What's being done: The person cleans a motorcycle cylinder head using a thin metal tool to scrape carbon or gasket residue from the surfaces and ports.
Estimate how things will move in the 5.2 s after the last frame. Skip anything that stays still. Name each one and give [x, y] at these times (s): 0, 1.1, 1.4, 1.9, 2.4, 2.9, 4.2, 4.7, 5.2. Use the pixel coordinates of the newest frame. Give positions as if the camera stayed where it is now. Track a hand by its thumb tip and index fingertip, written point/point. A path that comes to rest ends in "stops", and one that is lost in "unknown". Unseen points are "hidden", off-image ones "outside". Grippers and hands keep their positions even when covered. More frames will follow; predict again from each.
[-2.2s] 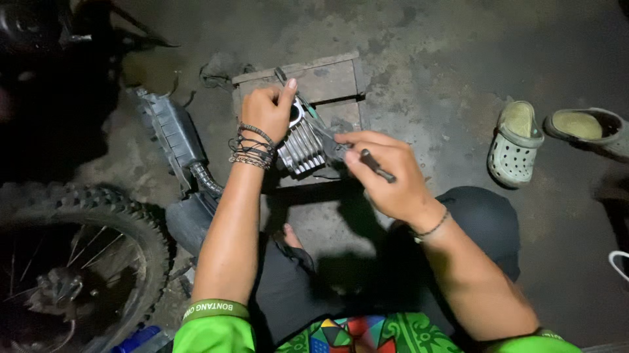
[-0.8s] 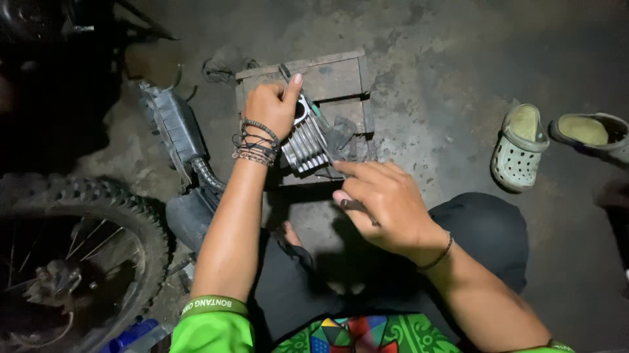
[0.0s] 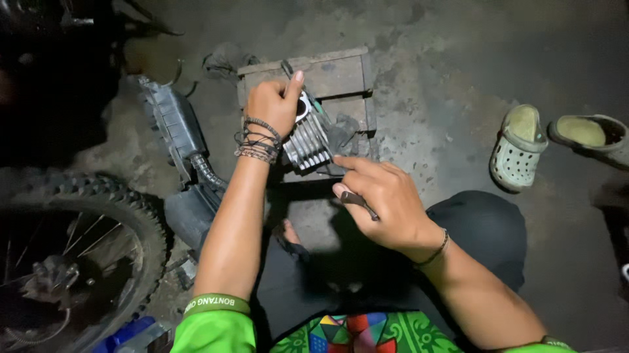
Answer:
thin metal T-handle scraper tool: [337, 169] [332, 167] [332, 168] [331, 166] [334, 164] [333, 165] [327, 159] [331, 156] [334, 164]
right hand: [337, 189]/[349, 200] [328, 193]/[342, 196] [325, 196]/[342, 200] [321, 193]/[339, 197] [329, 182]/[347, 189] [326, 188]/[344, 195] [330, 175]/[346, 192] [330, 172]/[353, 189] [337, 189]/[355, 200]

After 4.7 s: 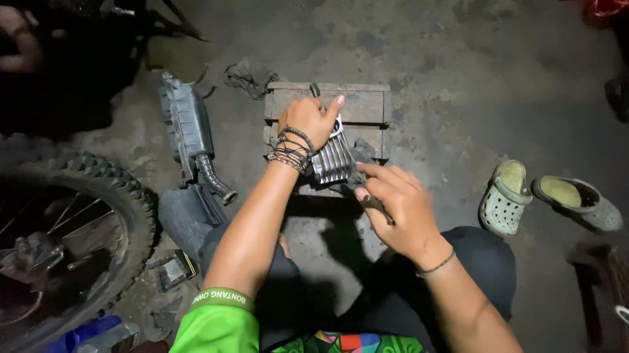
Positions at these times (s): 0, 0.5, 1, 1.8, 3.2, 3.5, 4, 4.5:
thin metal T-handle scraper tool: [360, 174] [360, 182] [352, 180] [355, 179] [353, 183] [353, 183] [344, 179] [356, 179]
left hand: [341, 101]/[320, 129] [332, 102]/[310, 128] [327, 99]/[308, 128] [330, 101]/[311, 128] stops
right hand: [357, 188]/[374, 207] [361, 205]/[374, 217] [348, 202]/[361, 209] [354, 196]/[357, 210] [348, 205]/[359, 215] [346, 209]/[356, 217] [340, 216]/[342, 216] [356, 208]/[356, 211]

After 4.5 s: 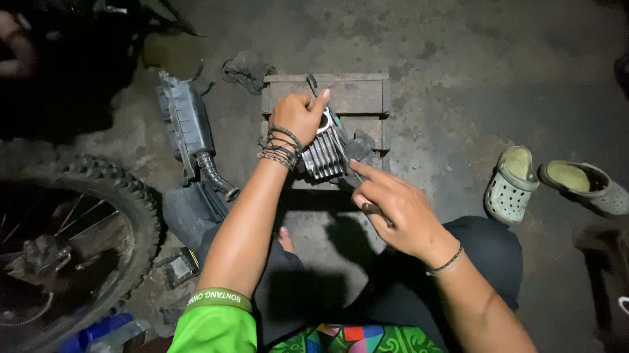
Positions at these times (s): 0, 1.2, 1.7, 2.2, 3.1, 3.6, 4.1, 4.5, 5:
thin metal T-handle scraper tool: [355, 172] [348, 184] [349, 193] [344, 190] [346, 189] [351, 196] [356, 189] [350, 185] [355, 188]
left hand: [327, 95]/[309, 124] [319, 93]/[307, 123] [313, 94]/[306, 123] [314, 97]/[312, 113] stops
right hand: [355, 201]/[356, 205] [356, 215]/[352, 218] [360, 236]/[358, 235] [356, 237]/[349, 238] [351, 219]/[344, 226] [354, 236]/[351, 237] [362, 227]/[356, 230] [352, 220]/[345, 220] [359, 220]/[347, 224]

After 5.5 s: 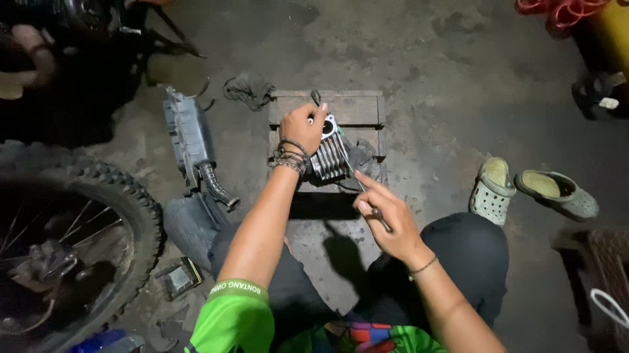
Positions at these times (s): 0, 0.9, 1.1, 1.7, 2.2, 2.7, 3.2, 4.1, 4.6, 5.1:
thin metal T-handle scraper tool: [359, 180] [357, 178] [351, 175] [348, 176] [358, 176] [349, 178] [350, 178] [357, 192] [353, 189] [352, 196]
right hand: [364, 202]/[354, 211] [359, 200]/[351, 208] [351, 199]/[348, 203] [346, 204]/[346, 207] [357, 191]/[349, 199] [345, 202]/[343, 205] [350, 205]/[352, 207] [360, 220]/[357, 222] [360, 222]/[355, 218] [359, 235]/[357, 231]

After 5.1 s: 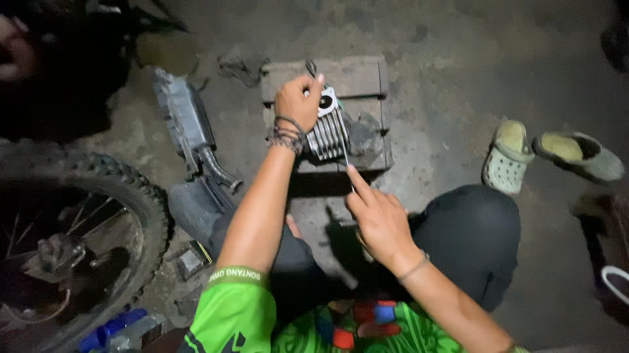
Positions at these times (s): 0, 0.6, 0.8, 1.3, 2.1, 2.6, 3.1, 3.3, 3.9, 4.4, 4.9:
thin metal T-handle scraper tool: [351, 175] [352, 172] [350, 172] [347, 170] [364, 172] [350, 157] [365, 158] [348, 157] [352, 178] [350, 173] [351, 181]
right hand: [360, 215]/[357, 212] [363, 209]/[354, 201] [360, 213]/[353, 205] [354, 210]/[348, 204] [365, 195]/[356, 201] [347, 183]/[344, 184] [362, 177]/[359, 185] [349, 182]/[346, 188] [356, 206]/[353, 212] [352, 200]/[353, 206] [350, 207]/[354, 214]

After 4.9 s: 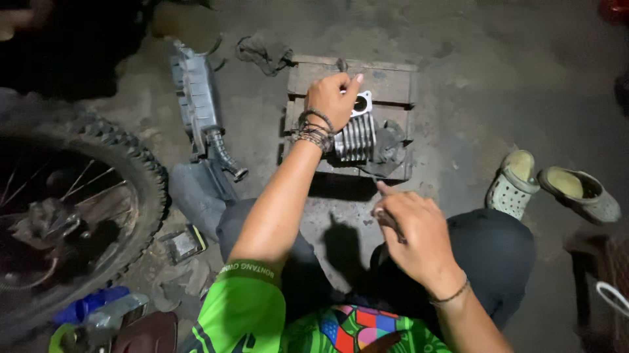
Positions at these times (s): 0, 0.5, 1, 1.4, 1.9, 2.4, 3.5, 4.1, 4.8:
thin metal T-handle scraper tool: [380, 188] [391, 178] [394, 180] [396, 176] [383, 183] [373, 180] [394, 167] [384, 178] [388, 181]
right hand: [376, 215]/[379, 222] [392, 200]/[388, 209] [394, 202]/[395, 213] [395, 200]/[396, 206] [400, 232]/[386, 220] [372, 232]/[372, 215] [400, 188]/[398, 199] [386, 209]/[386, 214] [393, 211]/[384, 216]

